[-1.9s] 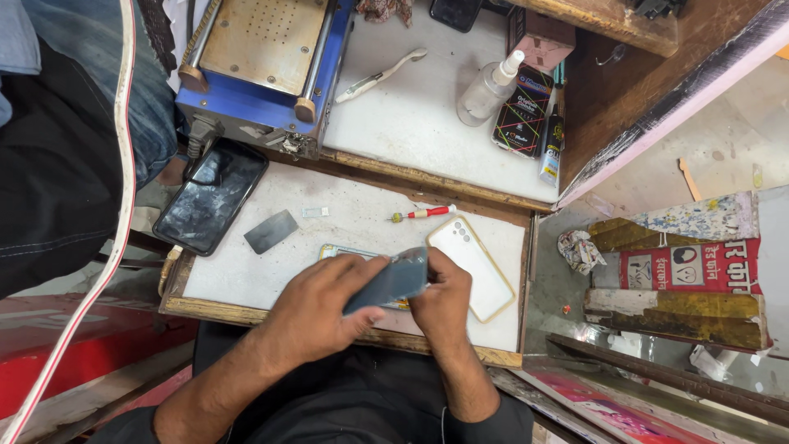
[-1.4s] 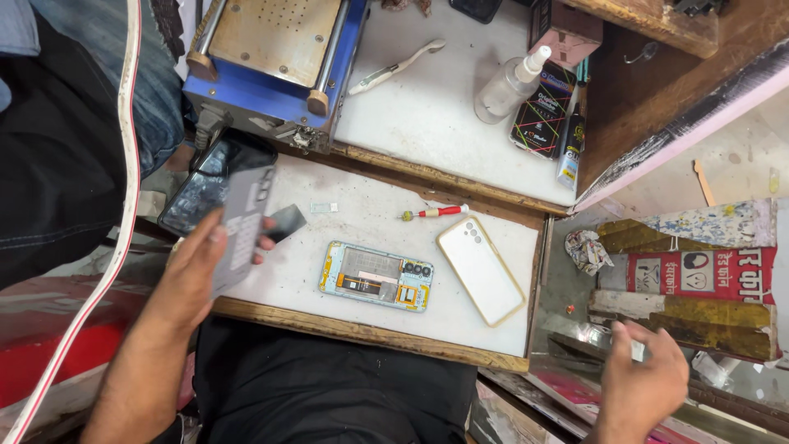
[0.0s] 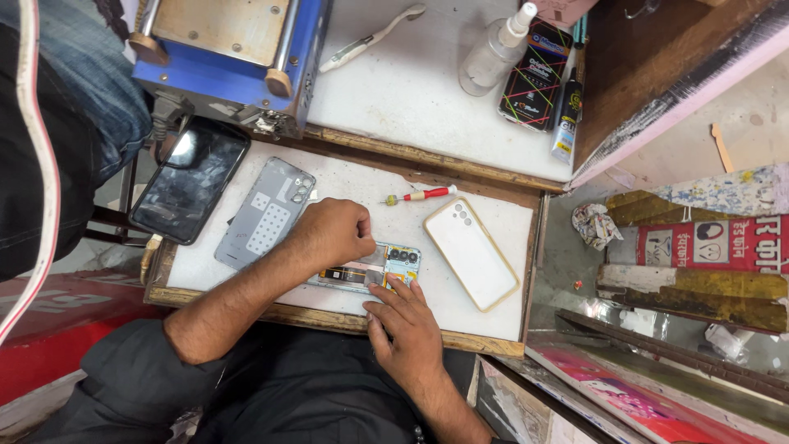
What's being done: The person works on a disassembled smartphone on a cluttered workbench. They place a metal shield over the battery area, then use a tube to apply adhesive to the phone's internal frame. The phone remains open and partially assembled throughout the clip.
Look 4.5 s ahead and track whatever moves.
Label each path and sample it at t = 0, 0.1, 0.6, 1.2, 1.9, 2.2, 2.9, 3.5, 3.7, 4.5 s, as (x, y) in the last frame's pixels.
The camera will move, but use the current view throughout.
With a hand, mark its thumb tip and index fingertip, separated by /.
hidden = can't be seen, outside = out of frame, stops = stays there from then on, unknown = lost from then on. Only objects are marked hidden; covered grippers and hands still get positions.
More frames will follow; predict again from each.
gray phone back cover: (265, 215) (265, 215) (265, 215) (265, 215) (265, 215) (265, 215) (265, 215) (280, 204) (288, 213) (300, 220)
left hand: (371, 242)/(364, 240) (370, 237)/(366, 235) (378, 245)/(365, 242) (387, 244)/(372, 238) (378, 249)/(369, 243) (363, 246)/(366, 244) (314, 232)/(307, 228) (359, 251)/(338, 238) (386, 254)/(368, 241) (304, 257)/(289, 201)
right hand: (373, 316)/(367, 306) (372, 315)/(368, 303) (376, 321)/(370, 310) (380, 319)/(374, 310) (376, 322)/(371, 312) (375, 321)/(370, 312) (374, 325)/(369, 316) (372, 327)/(368, 319) stops

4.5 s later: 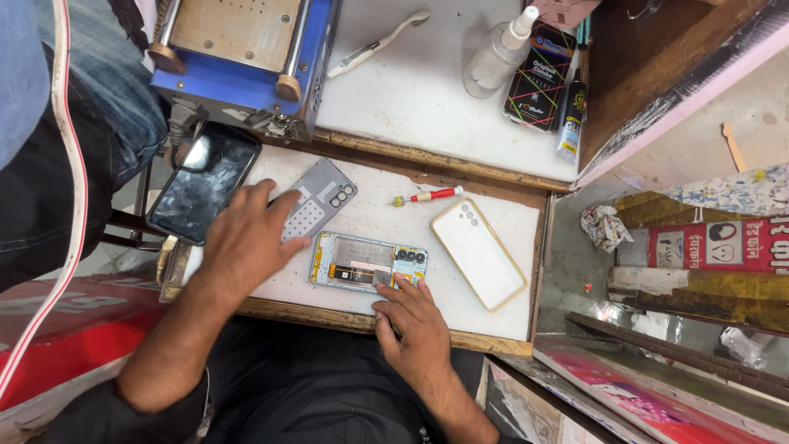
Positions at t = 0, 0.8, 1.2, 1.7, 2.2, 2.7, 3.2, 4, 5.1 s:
gray phone back cover: (306, 207) (244, 202) (247, 195) stops
left hand: (310, 245)/(295, 190) (231, 227)/(223, 185) (320, 235)/(315, 222) (402, 243)/(381, 228) (342, 228)/(327, 222) (369, 234)/(353, 226) (348, 232)/(325, 227) (340, 223)/(328, 215) (338, 232)/(339, 228)

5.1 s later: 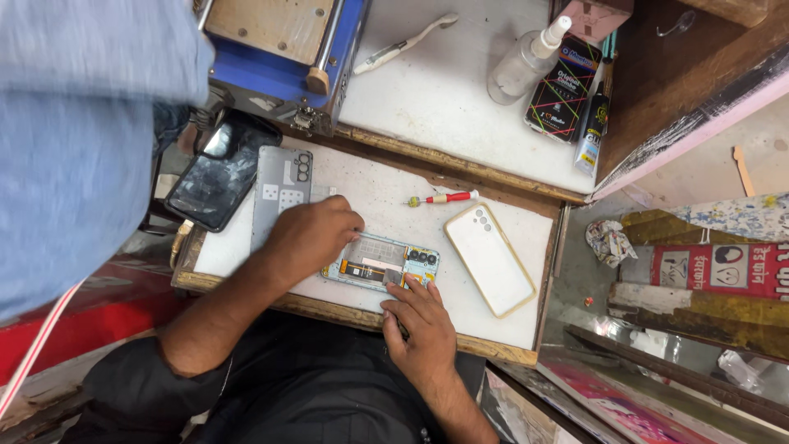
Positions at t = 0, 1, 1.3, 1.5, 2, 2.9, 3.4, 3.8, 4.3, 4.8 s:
left hand: (356, 231)/(357, 227) (347, 214)/(345, 207) (332, 228)/(339, 224) (329, 227)/(336, 223) (339, 226)/(331, 229) (337, 219)/(342, 217) (339, 224)/(340, 222) (345, 224)/(342, 220) (352, 235)/(347, 226) (347, 235)/(347, 226)

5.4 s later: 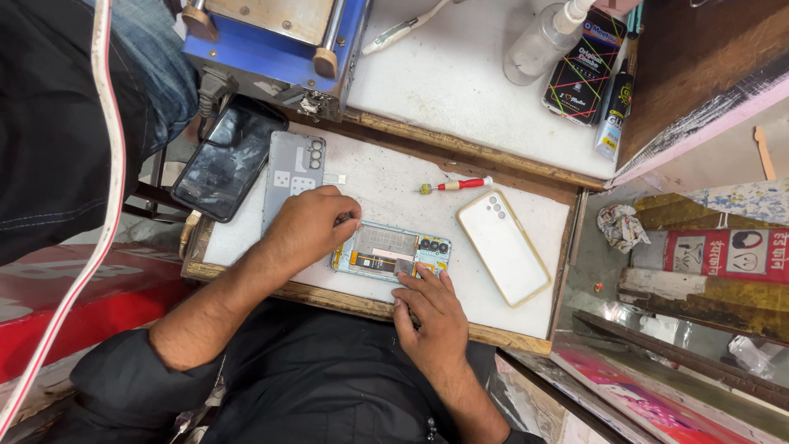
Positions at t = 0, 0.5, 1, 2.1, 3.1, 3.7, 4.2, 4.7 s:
opened light blue smartphone: (391, 253) (391, 253) (391, 253) (395, 238) (393, 237) (396, 251) (421, 228) (438, 230)
left hand: (359, 221)/(357, 215) (362, 215)/(356, 214) (354, 204)/(358, 201) (366, 285)/(380, 255) (365, 280)/(378, 256) (370, 264)/(359, 247) (397, 224)/(401, 203) (405, 228)/(417, 208)
right hand: (402, 303)/(397, 295) (402, 302)/(397, 294) (403, 302)/(398, 294) (419, 286)/(446, 255) (415, 287)/(442, 264) (405, 291)/(435, 229) (404, 269)/(427, 230) (411, 266)/(438, 229)

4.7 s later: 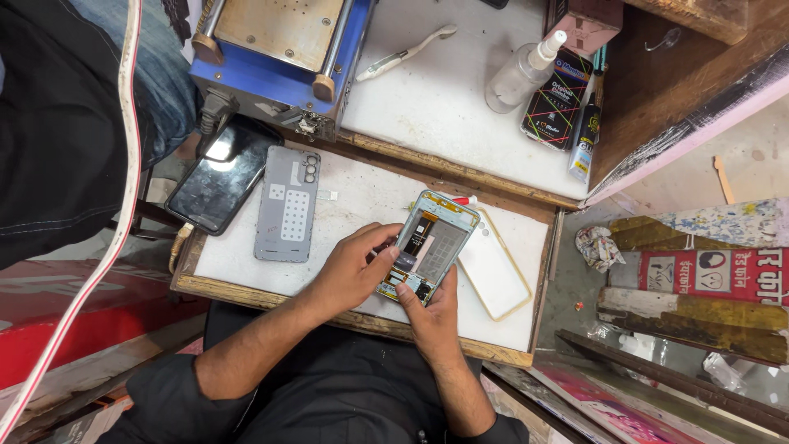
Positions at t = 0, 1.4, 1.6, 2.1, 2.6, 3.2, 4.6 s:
opened light blue smartphone: (427, 248) (434, 253) (436, 253) (435, 250) (440, 249) stops
left hand: (395, 246)/(406, 227) (411, 231)/(408, 241) (403, 245)/(416, 228) (414, 222)/(403, 238) (397, 247)/(408, 226) (412, 238)/(415, 227) (412, 242)/(417, 228)

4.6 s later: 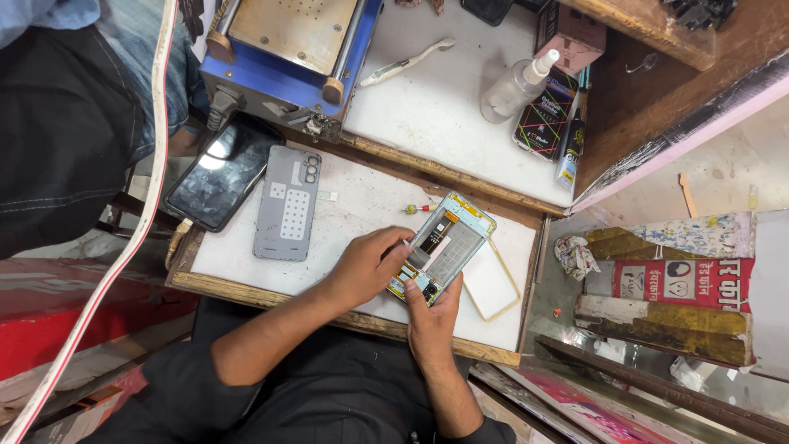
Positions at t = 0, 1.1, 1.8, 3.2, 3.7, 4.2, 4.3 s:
opened light blue smartphone: (441, 250) (421, 215) stops
left hand: (412, 246)/(417, 232) (403, 182)/(393, 197) (407, 168)/(396, 184) (405, 177)/(408, 182) (393, 150)/(392, 162) (401, 190)/(411, 154) (399, 197)/(412, 156)
right hand: (408, 282)/(435, 252) (393, 243)/(417, 213) (390, 221)/(421, 181) (393, 229)/(417, 187) (391, 227)/(414, 189) (393, 230)/(417, 187) (395, 226)/(420, 183)

